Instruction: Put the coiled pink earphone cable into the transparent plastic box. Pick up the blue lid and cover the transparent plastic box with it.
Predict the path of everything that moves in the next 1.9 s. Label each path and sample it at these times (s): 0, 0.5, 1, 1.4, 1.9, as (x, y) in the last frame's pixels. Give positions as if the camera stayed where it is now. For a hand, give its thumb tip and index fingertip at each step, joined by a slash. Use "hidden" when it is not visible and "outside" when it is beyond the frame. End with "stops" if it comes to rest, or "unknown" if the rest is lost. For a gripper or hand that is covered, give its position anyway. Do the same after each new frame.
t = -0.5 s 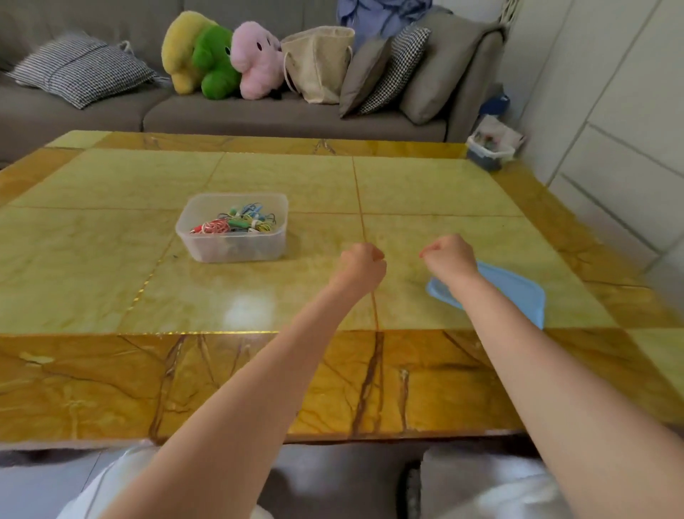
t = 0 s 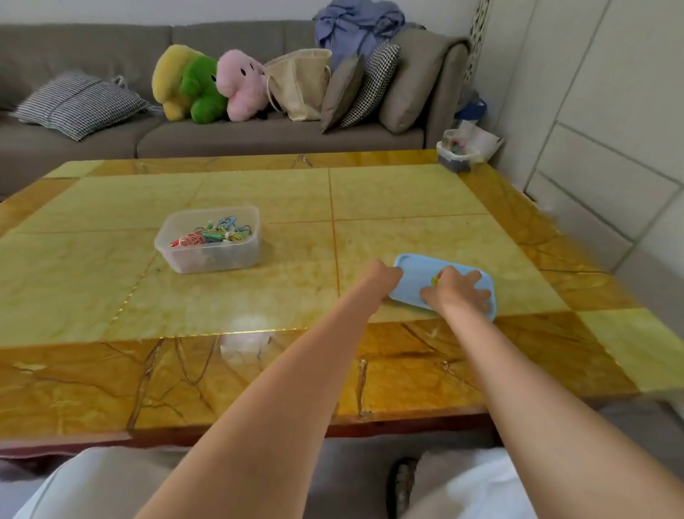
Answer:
blue plastic lid: (444, 285) (244, 211) (199, 219) (219, 217) (221, 217)
left hand: (397, 273)/(379, 270) (214, 206)/(218, 219) (163, 229)/(152, 225) (176, 219)/(177, 217) (177, 227)/(179, 225)
right hand: (431, 287)/(443, 278) (253, 215)/(266, 211) (211, 223)/(227, 217) (233, 215)/(247, 208) (242, 210)/(245, 199)

